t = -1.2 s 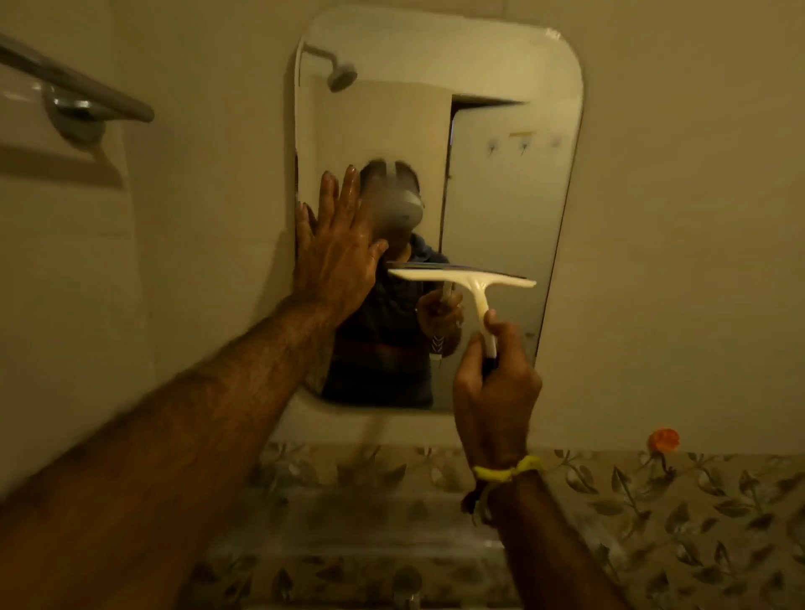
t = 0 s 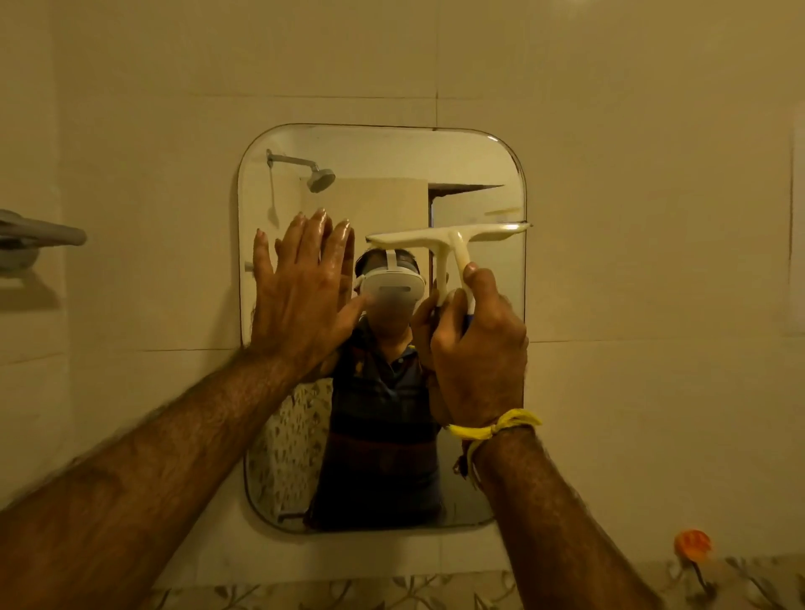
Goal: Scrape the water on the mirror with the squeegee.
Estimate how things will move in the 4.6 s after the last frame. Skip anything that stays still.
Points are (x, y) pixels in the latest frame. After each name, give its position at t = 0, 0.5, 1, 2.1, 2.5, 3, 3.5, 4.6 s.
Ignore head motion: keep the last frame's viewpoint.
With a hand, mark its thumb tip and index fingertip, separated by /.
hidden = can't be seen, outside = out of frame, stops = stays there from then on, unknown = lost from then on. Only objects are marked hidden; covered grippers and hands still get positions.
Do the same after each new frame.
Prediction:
white squeegee with blue handle: (460, 254) (455, 382) (447, 471) (475, 492) (475, 171) (476, 151) (507, 263) (495, 545)
left hand: (373, 293)/(338, 223) (338, 357)/(341, 309) (375, 395)/(351, 331) (367, 398)/(352, 335) (396, 273)/(350, 187) (411, 287)/(361, 175) (409, 287)/(369, 190) (317, 500)/(325, 428)
right hand: (456, 291)/(466, 263) (448, 436)/(462, 397) (445, 534)/(456, 493) (477, 549)/(481, 508) (487, 203)/(485, 181) (489, 172)/(486, 152) (506, 298)/(513, 276) (494, 598)/(502, 566)

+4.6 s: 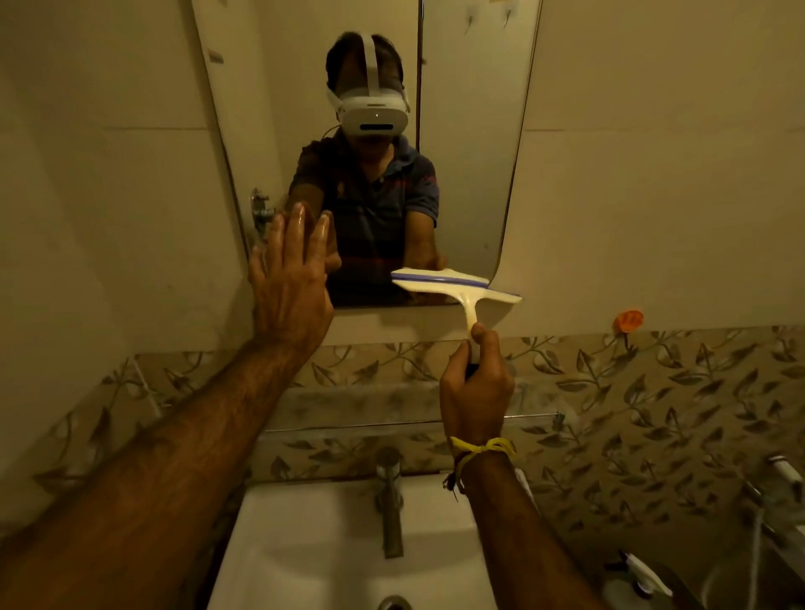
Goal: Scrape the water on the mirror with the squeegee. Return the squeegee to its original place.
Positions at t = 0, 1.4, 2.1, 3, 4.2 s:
white squeegee with blue handle: (470, 309) (300, 333) (236, 293) (331, 315) outside
left hand: (317, 280)/(318, 216) (225, 289)/(226, 195) (148, 294)/(143, 201) (251, 351)/(242, 342) outside
right hand: (465, 343)/(474, 324) (298, 353)/(302, 346) (249, 315)/(242, 311) (351, 346)/(350, 342) outside

